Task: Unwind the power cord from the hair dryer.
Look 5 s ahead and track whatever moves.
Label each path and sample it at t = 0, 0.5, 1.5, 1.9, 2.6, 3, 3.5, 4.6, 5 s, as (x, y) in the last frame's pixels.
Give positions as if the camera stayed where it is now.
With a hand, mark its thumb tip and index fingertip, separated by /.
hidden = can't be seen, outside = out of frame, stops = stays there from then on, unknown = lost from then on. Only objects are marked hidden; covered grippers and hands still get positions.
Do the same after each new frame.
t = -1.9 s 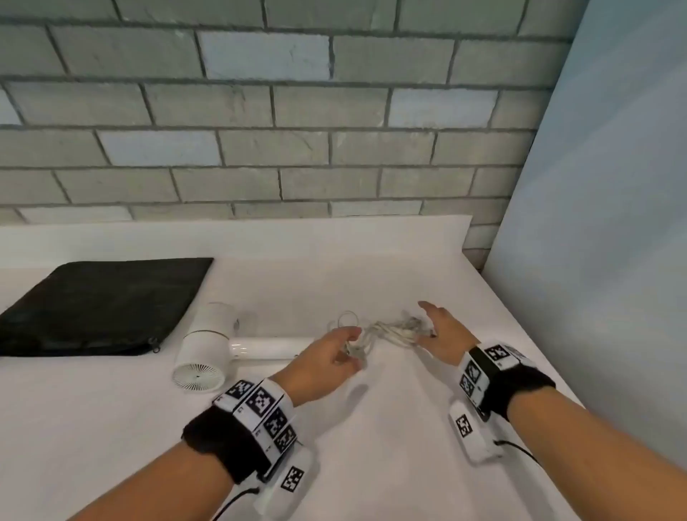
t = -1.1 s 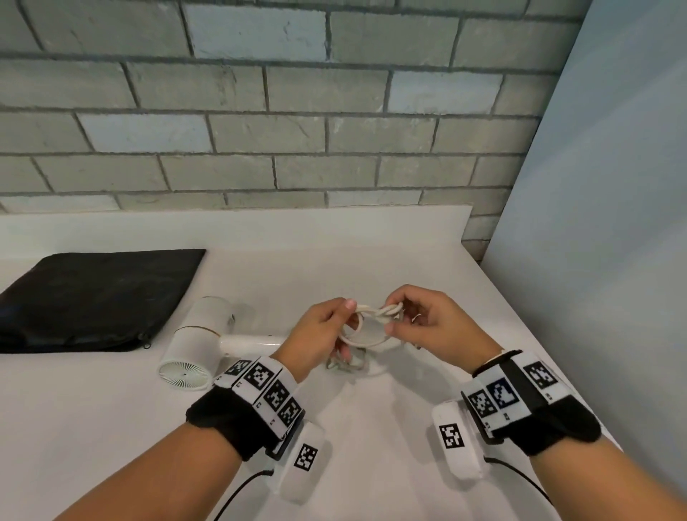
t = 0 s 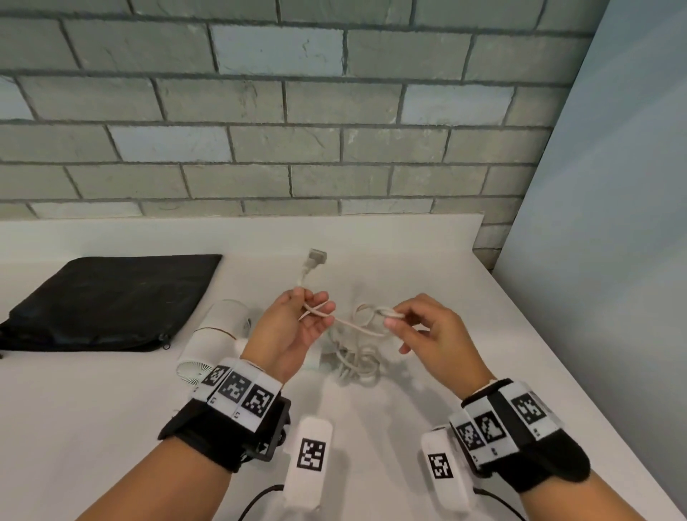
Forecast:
white power cord with plug: (354, 337) (355, 343) (348, 347) (349, 337) (345, 343) (347, 347) (339, 360) (345, 376) (338, 354)
white hair dryer: (220, 342) (220, 342) (220, 342) (220, 342) (220, 342) (220, 342) (261, 370) (221, 344) (221, 344)
left hand: (300, 287)/(312, 293) (353, 293)/(368, 290) (332, 288)/(327, 310) (319, 294)/(319, 313) (300, 297)/(305, 305) (300, 301)/(327, 292) (302, 288)/(321, 281) (347, 320)/(344, 322) (336, 298)/(335, 305)
right hand: (386, 319)/(388, 322) (388, 290)/(370, 285) (375, 326)/(377, 324) (429, 286)/(412, 290) (416, 294)/(393, 308) (421, 289)/(397, 312) (413, 306)/(406, 326) (357, 330)/(346, 308) (370, 341)/(374, 334)

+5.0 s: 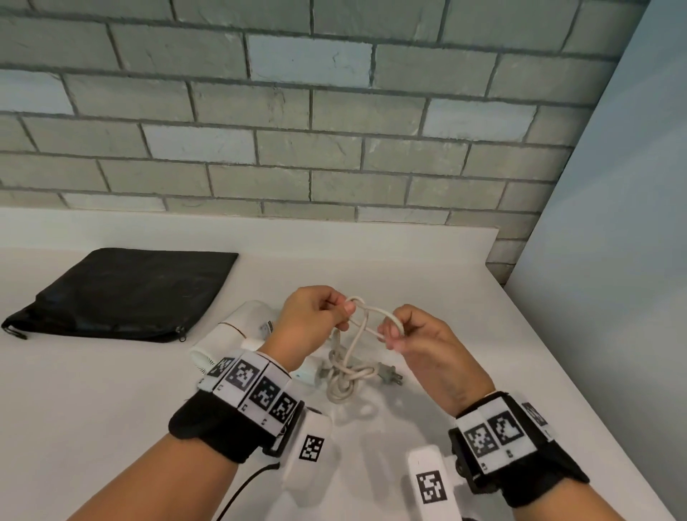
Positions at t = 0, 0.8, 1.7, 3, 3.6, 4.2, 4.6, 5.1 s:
white power cord with plug: (353, 357) (344, 309) (343, 331) (352, 334) (343, 316) (349, 290) (343, 302) (341, 307)
white hair dryer: (238, 337) (284, 339) (284, 353) (289, 368) (278, 345) (270, 342) (280, 344) (293, 351)
left hand: (353, 302)/(351, 308) (318, 251)/(318, 262) (327, 263)/(323, 285) (342, 317)/(348, 313) (304, 254)/(309, 265) (293, 249)/(294, 275) (315, 250)/(320, 273) (330, 267)/(341, 282)
right hand: (386, 345)/(391, 339) (451, 282)/(425, 306) (391, 271)/(387, 282) (362, 317)/(359, 309) (388, 316)/(391, 319) (466, 283)/(460, 286) (446, 318)/(466, 272) (347, 303)/(352, 288)

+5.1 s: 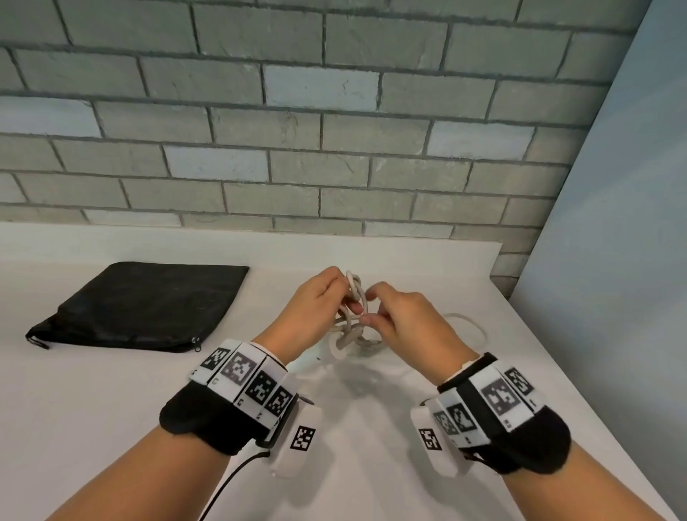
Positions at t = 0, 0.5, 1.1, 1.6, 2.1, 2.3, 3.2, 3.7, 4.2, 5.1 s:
white power cord with plug: (354, 317) (366, 280) (353, 292) (392, 312) (380, 338) (380, 342) (384, 358) (383, 349) (378, 338) (395, 323)
white hair dryer: (308, 359) (290, 346) (285, 356) (280, 362) (319, 381) (319, 381) (312, 401) (324, 409) (314, 400) (314, 417)
left hand: (343, 279)/(354, 293) (304, 270)/(309, 286) (331, 281)/(336, 293) (393, 389)/(404, 390) (369, 303)/(371, 315) (363, 295)/(369, 320) (343, 287)/(344, 304) (353, 291)/(352, 306) (335, 264)/(333, 285) (370, 268)/(363, 281)
right hand: (360, 313)/(364, 299) (536, 253)/(518, 258) (445, 282)/(445, 252) (380, 305)/(370, 289) (378, 324)/(366, 301) (368, 318)/(362, 303) (428, 286)/(409, 275) (396, 299)/(388, 287) (433, 284)/(432, 276) (446, 269)/(435, 241)

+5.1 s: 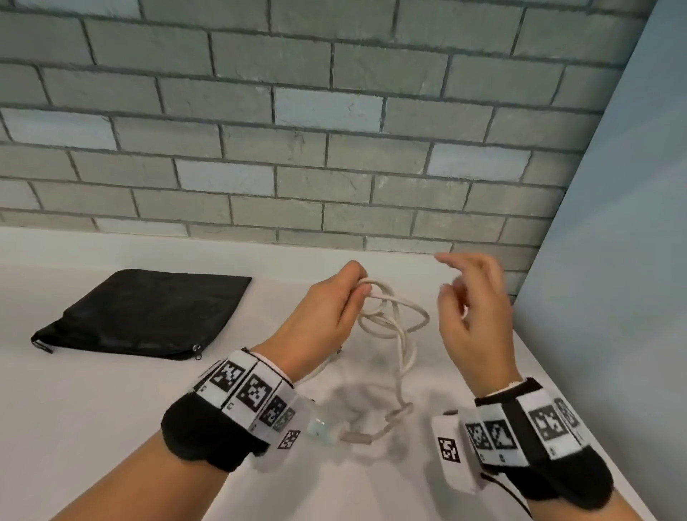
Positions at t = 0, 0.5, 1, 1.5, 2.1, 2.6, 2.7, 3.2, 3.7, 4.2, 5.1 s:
white power cord with plug: (393, 335) (366, 291) (378, 330) (376, 332) (371, 354) (364, 337) (364, 338) (374, 346) (375, 359) (393, 323) (394, 342)
white hair dryer: (312, 423) (302, 391) (319, 406) (319, 406) (319, 406) (308, 388) (302, 385) (314, 397) (338, 404) (310, 385) (330, 391)
left hand: (369, 281)/(363, 294) (308, 248)/(315, 269) (349, 276)/(341, 297) (338, 282)/(332, 299) (360, 296)/(353, 307) (335, 285)/(341, 295) (337, 290)/(347, 292) (357, 292)/(376, 294) (407, 305)/(422, 293) (346, 268)/(350, 293) (390, 305)/(404, 291)
right hand: (443, 285)/(432, 257) (520, 268)/(510, 271) (409, 293)/(402, 253) (415, 282)/(410, 289) (363, 323)/(362, 315) (430, 306)/(415, 296) (452, 294)/(437, 286) (380, 302)/(367, 281) (359, 337)/(354, 348) (404, 294)/(414, 302) (387, 324)/(394, 326)

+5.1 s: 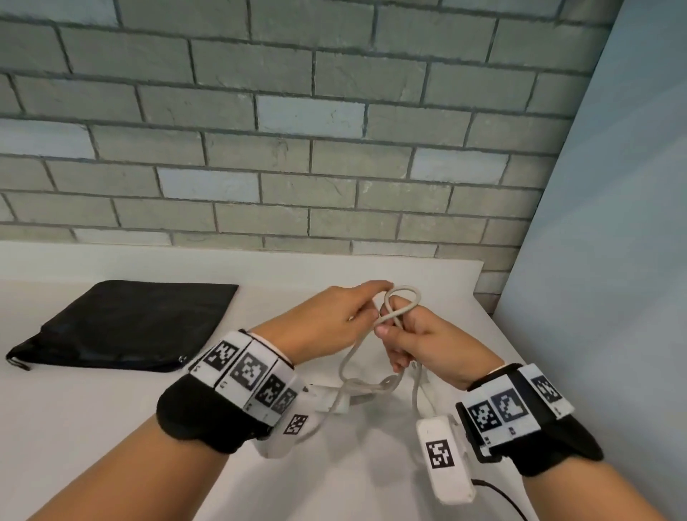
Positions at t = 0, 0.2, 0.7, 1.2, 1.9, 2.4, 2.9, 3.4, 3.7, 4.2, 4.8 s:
white power cord with plug: (382, 346) (384, 353) (346, 370) (381, 347) (368, 320) (344, 327) (351, 346) (342, 388) (337, 396) (376, 364) (361, 387)
white hair dryer: (320, 397) (320, 397) (320, 397) (320, 397) (302, 389) (287, 386) (290, 393) (310, 447) (286, 475) (302, 445) (311, 436)
left hand: (377, 309)/(391, 294) (327, 258)/(330, 277) (245, 228)/(262, 233) (338, 284)/(340, 286) (349, 318)/(368, 300) (282, 264)/(296, 285) (273, 252)/(305, 260) (331, 260)/(346, 290) (317, 267)/(332, 295) (333, 283)/(353, 320) (368, 268)/(360, 309)
right hand: (375, 328)/(382, 330) (401, 329)/(412, 331) (396, 343)/(390, 343) (414, 297)/(401, 311) (369, 310)/(351, 285) (406, 322)/(407, 319) (447, 335)/(445, 332) (358, 375)/(338, 365) (376, 299)/(372, 308) (471, 264)/(468, 271) (351, 381)/(351, 355)

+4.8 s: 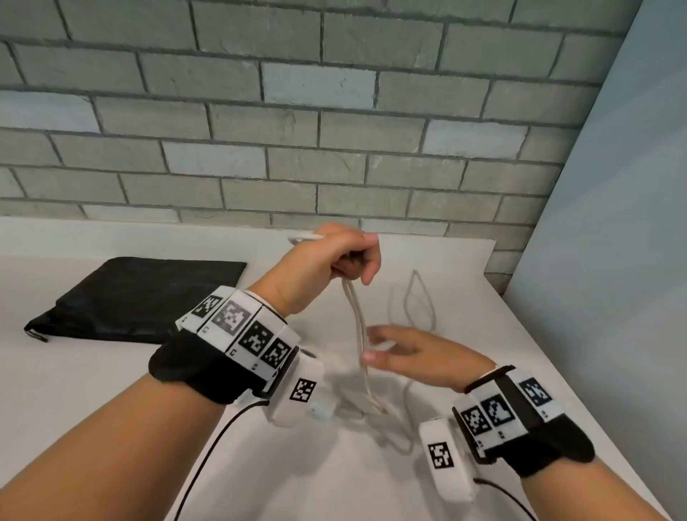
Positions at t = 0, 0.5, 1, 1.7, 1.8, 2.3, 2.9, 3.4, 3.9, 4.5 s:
white power cord with plug: (370, 360) (368, 348) (375, 326) (373, 299) (357, 316) (362, 351) (362, 353) (364, 345) (361, 324) (360, 311)
white hair dryer: (320, 406) (301, 381) (300, 362) (256, 335) (258, 334) (277, 354) (269, 358) (278, 353) (293, 358) (309, 372)
left hand: (378, 239)/(369, 282) (326, 216)/(347, 237) (360, 291)/(359, 318) (290, 231)/(310, 230) (300, 238)/(318, 233) (366, 317)/(350, 269) (351, 302)/(339, 305) (300, 249)/(291, 276) (292, 219)/(298, 242) (261, 276)/(256, 296)
right hand: (359, 356)/(358, 331) (361, 342)/(356, 337) (369, 319)/(357, 293) (446, 331)/(431, 317) (421, 341)/(419, 340) (346, 292)/(345, 287) (354, 299)/(347, 302) (360, 318)/(369, 312) (357, 303)/(369, 308) (386, 285)/(403, 288)

